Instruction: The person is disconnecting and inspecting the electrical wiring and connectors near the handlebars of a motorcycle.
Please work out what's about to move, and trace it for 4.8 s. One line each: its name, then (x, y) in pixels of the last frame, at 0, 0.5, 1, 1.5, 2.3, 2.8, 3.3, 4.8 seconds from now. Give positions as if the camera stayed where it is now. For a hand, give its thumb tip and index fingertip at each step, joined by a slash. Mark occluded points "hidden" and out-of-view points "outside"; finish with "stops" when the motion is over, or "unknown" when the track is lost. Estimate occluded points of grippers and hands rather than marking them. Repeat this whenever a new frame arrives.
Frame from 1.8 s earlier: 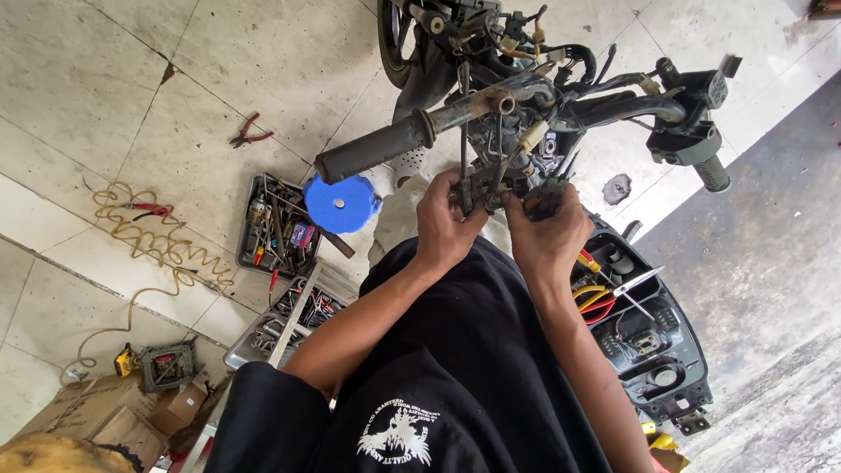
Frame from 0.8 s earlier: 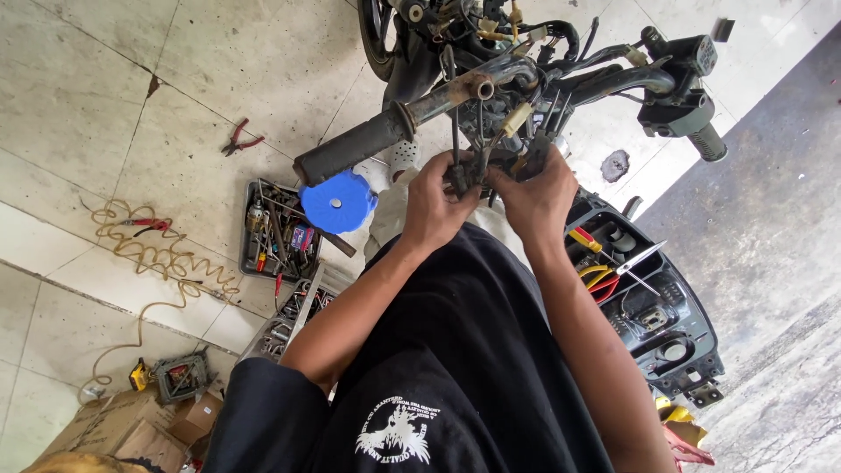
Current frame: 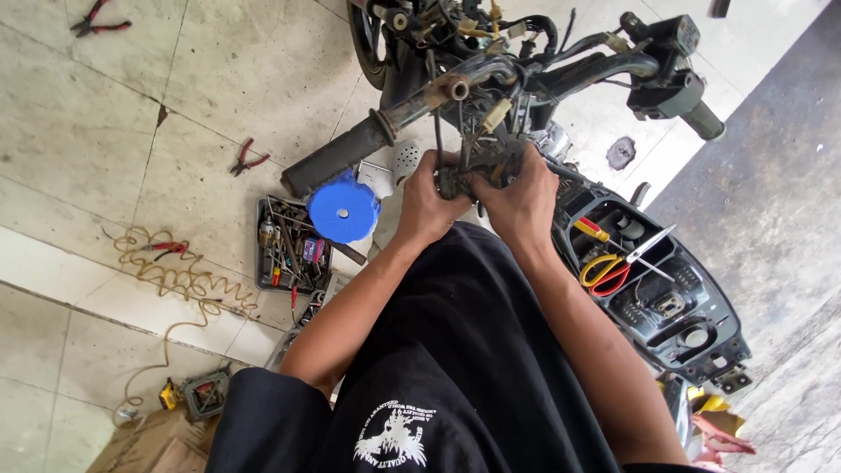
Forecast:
black handlebar switch housing with wires: (470, 175) (477, 176) (470, 182) (454, 174) (448, 166) (454, 176) (487, 178) (432, 159)
dark long-nose pliers: (515, 152) (558, 156) (526, 148) (510, 155) (606, 312) (674, 325) hidden (688, 323)
scissors with red and yellow handles: (623, 263) (623, 263) (623, 263) (623, 263) (623, 263) (623, 263) (623, 263) (703, 348)
left hand: (472, 189)/(456, 161) (460, 192)/(460, 163) (463, 197)/(458, 159) (452, 192)/(444, 160) (431, 179)/(427, 160) (452, 186)/(448, 171) (478, 197)/(470, 166) (431, 176)/(425, 149)
right hand: (462, 178)/(502, 171) (499, 182)/(531, 167) (483, 181)/(517, 167) (473, 177)/(503, 165) (585, 305)/(600, 304) (664, 320)/(686, 324) unknown

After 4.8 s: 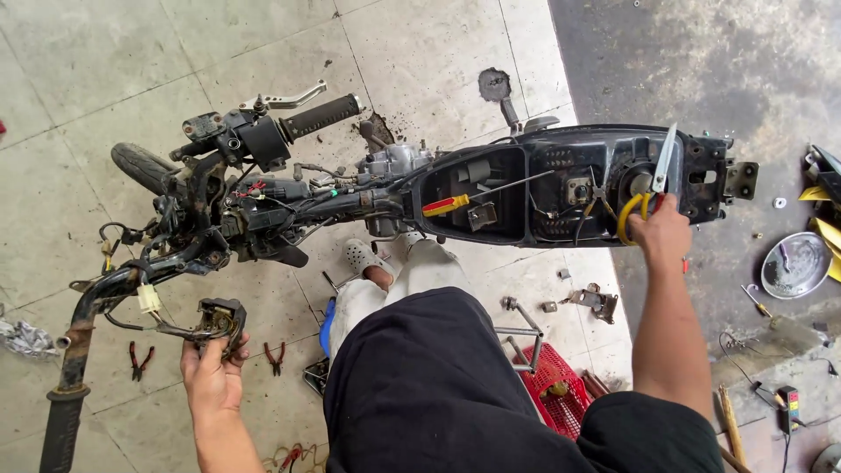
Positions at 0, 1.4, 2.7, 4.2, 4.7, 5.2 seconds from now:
right hand: (634, 216)/(658, 208) (616, 208)/(639, 162) (497, 211)/(495, 212) (449, 262)/(448, 260) (354, 422)/(360, 410) (324, 381)/(328, 373)

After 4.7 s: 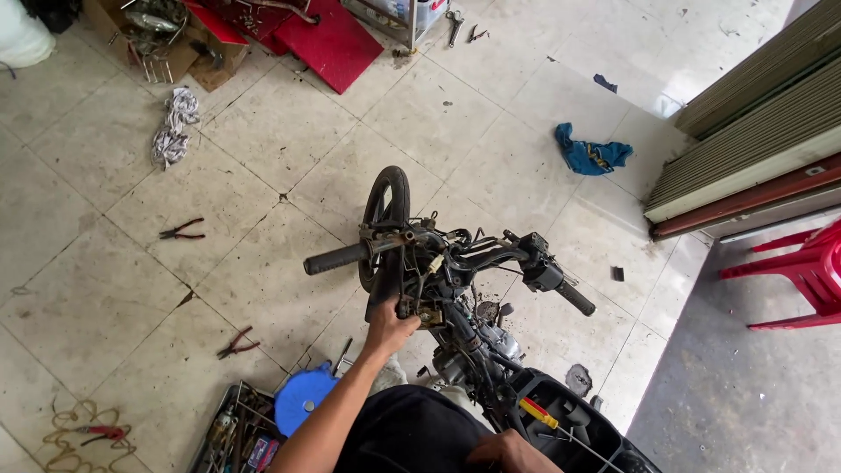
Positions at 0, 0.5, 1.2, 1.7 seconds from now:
right hand: (464, 470)/(460, 468) (455, 420)/(450, 417) (427, 395)/(422, 401) (422, 319)/(422, 312)

